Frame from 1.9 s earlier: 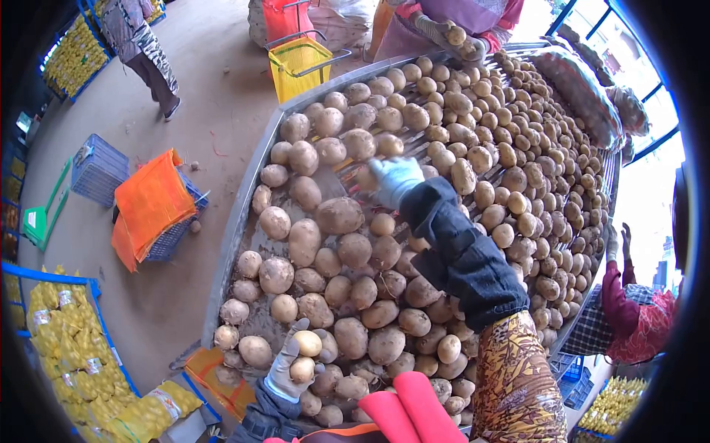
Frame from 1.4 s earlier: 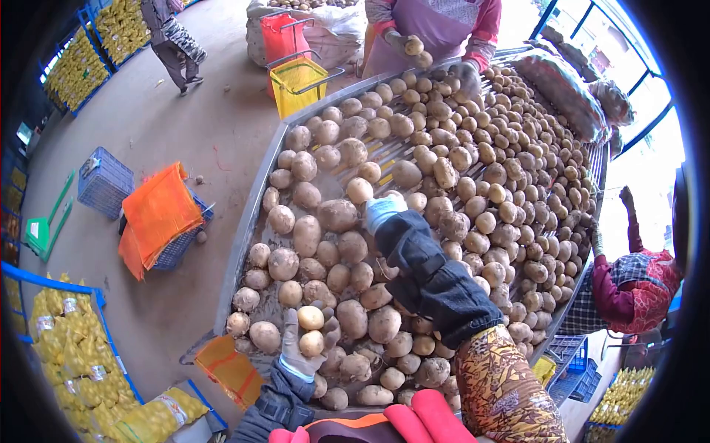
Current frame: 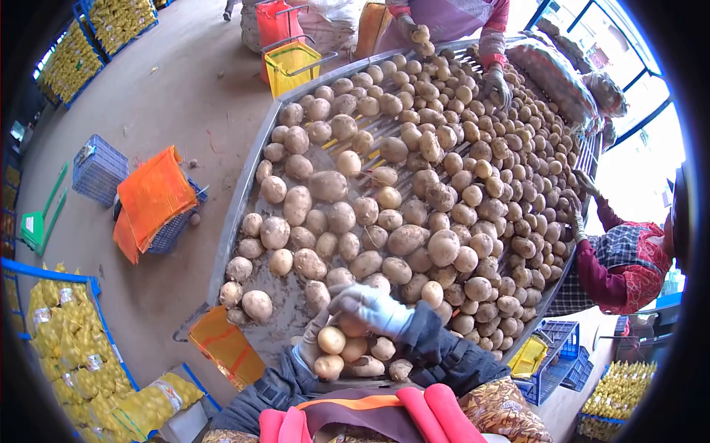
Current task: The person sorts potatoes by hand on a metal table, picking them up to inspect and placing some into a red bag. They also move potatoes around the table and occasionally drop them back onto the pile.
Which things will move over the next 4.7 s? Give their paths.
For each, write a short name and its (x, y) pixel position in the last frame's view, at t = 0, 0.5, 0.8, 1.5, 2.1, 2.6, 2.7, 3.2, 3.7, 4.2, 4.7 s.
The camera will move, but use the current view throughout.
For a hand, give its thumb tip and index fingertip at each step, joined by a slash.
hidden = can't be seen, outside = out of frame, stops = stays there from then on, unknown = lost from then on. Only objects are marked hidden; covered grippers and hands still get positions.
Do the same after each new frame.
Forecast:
small pale potato: (328, 367) (328, 379) (323, 385) (372, 437) outside hidden hidden hidden hidden hidden hidden
small pale potato: (332, 340) (325, 361) (318, 362) (388, 421) outside hidden hidden hidden hidden hidden hidden
smooth tan potato: (353, 322) (339, 343) (333, 345) (405, 415) outside hidden hidden hidden hidden hidden hidden
round pale potato: (388, 198) (390, 169) (388, 265) (417, 435) outside outside outside outside outside (463, 423) hidden
left hand: (324, 307)/(362, 309) (311, 321)/(345, 326) (304, 331)/(344, 336) (405, 404)/(410, 414) outside (443, 442)/(436, 440) (440, 442)/(434, 442) (410, 439)/(406, 438) (392, 441)/(390, 439) (424, 435)/(429, 416) (304, 373)/(301, 354)
right hand: (344, 305)/(334, 302) (402, 154)/(386, 158) (392, 233)/(380, 245) (414, 417)/(404, 397) outside outside outside outside outside (452, 419)/(473, 405) (319, 374)/(305, 355)

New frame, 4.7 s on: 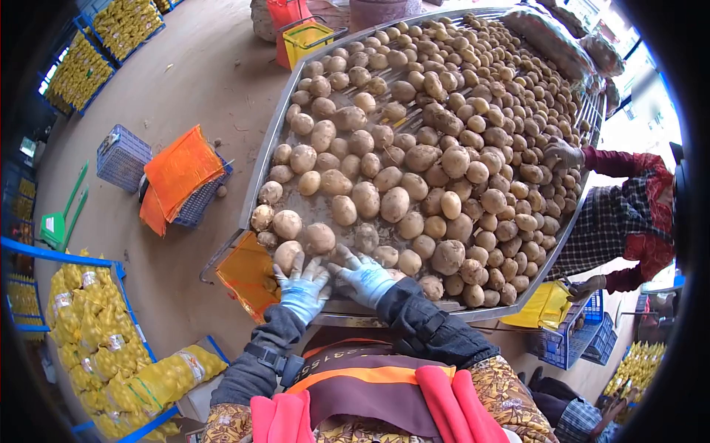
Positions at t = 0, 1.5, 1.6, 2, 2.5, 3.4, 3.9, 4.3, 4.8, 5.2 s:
large pinkish-brown potato: hidden hidden (357, 263) (396, 259) (487, 294) hidden hidden hidden hidden hidden
large dirty potato: hidden hidden hidden hidden hidden hidden hidden hidden (377, 253) (410, 256)
left hand: (331, 291)/(328, 270) (366, 260)/(364, 241) (339, 235)/(363, 239) (377, 237)/(389, 235) (496, 295)/(491, 273) (393, 268)/(394, 265) (313, 195)/(311, 173) (286, 215)/(287, 207) (346, 233)/(383, 234) (387, 236)/(413, 247)
right hand: (347, 288)/(332, 262) (332, 262)/(319, 237) (352, 234)/(347, 225) (424, 242)/(396, 236) (514, 283)/(482, 277) (414, 252)/(420, 219) (398, 212)/(398, 195) (343, 242)/(326, 228) (383, 273)/(381, 230) (419, 268)/(421, 240)

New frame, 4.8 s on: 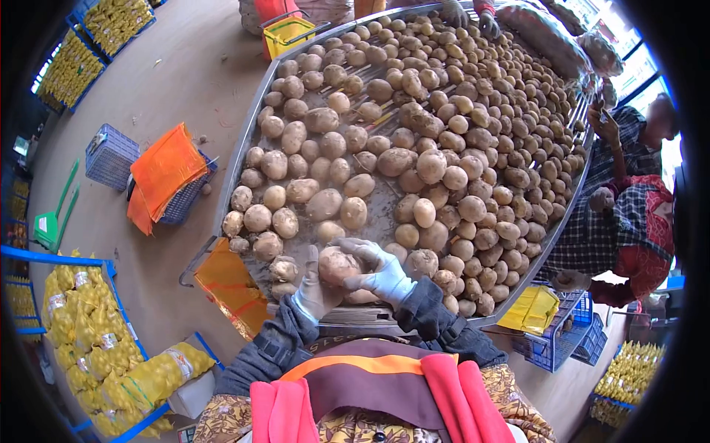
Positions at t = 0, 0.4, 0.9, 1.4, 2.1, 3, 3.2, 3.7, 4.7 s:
large dirty potato: (338, 267) (373, 271) hidden hidden hidden hidden hidden hidden hidden
round brown potato: hidden hidden hidden (418, 234) hidden (394, 256) (384, 256) hidden hidden
small brown potato: hidden hidden hidden hidden hidden hidden hidden (407, 262) (378, 248)
left hand: (305, 247)/(347, 246) (348, 251)/(379, 259) (319, 270)/(312, 241) (341, 245)/(337, 223) (371, 245)/(371, 236) (388, 228)/(401, 238) (381, 228)/(395, 243) (337, 283)/(339, 261) (361, 259)/(362, 227)
right hand: (344, 288)/(342, 244) (381, 284)/(385, 255) (398, 255)/(417, 219) (412, 242)/(425, 216) (387, 232)/(413, 204) (400, 239)/(398, 234) (390, 258)/(391, 241) (402, 288)/(407, 255) (385, 225)/(379, 219)

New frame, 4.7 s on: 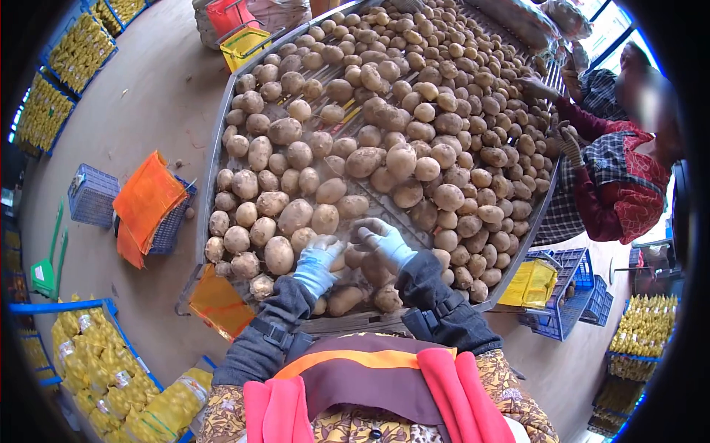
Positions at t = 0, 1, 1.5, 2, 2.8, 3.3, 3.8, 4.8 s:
small brown potato: (357, 254) (556, 291) hidden hidden hidden hidden hidden hidden
oblong pinkish potato: hidden hidden hidden hidden (356, 296) (336, 296) (296, 304) hidden
left hand: (343, 266)/(339, 234) (441, 323)/(440, 316) (331, 327)/(334, 303) (291, 316)/(302, 298) (338, 277)/(342, 264) (331, 285)/(325, 281) (287, 294)/(263, 271) (352, 312)/(337, 265)
right hand: (360, 230)/(355, 224) (554, 289)/(552, 284) (403, 317)/(387, 284) (338, 306)/(321, 304) (369, 279)/(357, 300) (360, 313)/(342, 287) (307, 290)/(305, 280) (356, 298)/(349, 267)

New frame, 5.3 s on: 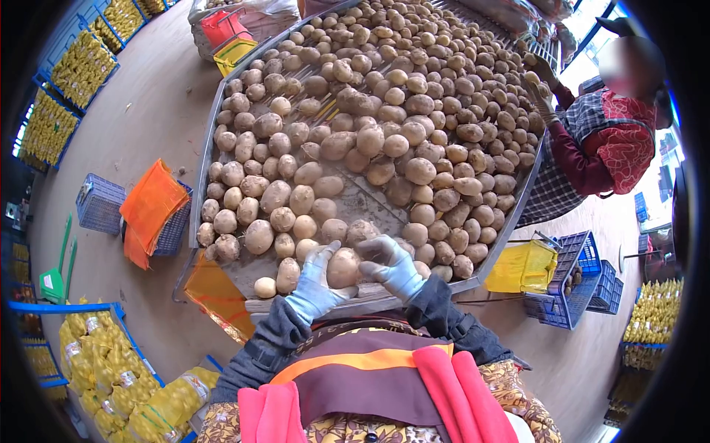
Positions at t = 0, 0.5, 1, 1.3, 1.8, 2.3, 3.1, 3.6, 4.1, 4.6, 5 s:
large tan potato: (344, 268) (369, 271) (442, 272) (461, 279) (536, 274) hidden hidden hidden hidden hidden hidden
long muddy potato: hidden hidden hidden hidden hidden hidden hidden hidden (245, 243) (287, 241) (332, 251)
left hand: (356, 291)/(336, 243) (377, 280)/(372, 257) (423, 246)/(424, 266) (463, 299)/(457, 254) (428, 274)/(431, 265) (332, 294)/(334, 271) (257, 208)/(241, 182) (253, 270)/(256, 254) (250, 247)/(245, 234) (258, 224)/(292, 224) (308, 240)/(330, 233)
right hand: (360, 258)/(361, 252) (389, 265)/(391, 248) (461, 257)/(438, 250) (490, 273)/(470, 256) (544, 289)/(536, 273) (400, 257)/(398, 230) (242, 188)/(232, 166) (248, 156)/(243, 146) (233, 193)/(239, 172) (293, 208)/(291, 196) (329, 271)/(332, 221)

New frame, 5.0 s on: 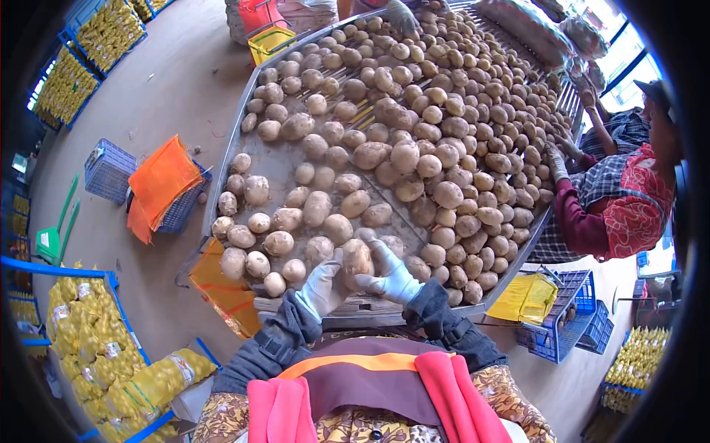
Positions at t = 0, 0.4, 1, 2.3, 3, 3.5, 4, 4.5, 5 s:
long muddy potato: (356, 264) (357, 286) (309, 264) (309, 264) hidden hidden hidden hidden hidden
large oval potato: hidden hidden hidden hidden hidden hidden hidden (342, 244) (363, 270)
left hand: (336, 250)/(357, 245) (334, 260)/(369, 256) (245, 256)/(224, 242) (252, 271)/(233, 252) (261, 255)/(305, 261) (253, 265)/(235, 252) (286, 280)/(282, 254) (324, 274)/(305, 242) (372, 296)/(346, 232)
right hand: (354, 284)/(362, 234) (352, 287)/(346, 263) (331, 278)/(318, 251) (334, 268)/(333, 254) (289, 294)/(290, 247) (353, 284)/(338, 259) (324, 259)/(310, 240) (342, 250)/(343, 222) (381, 247)/(370, 251)

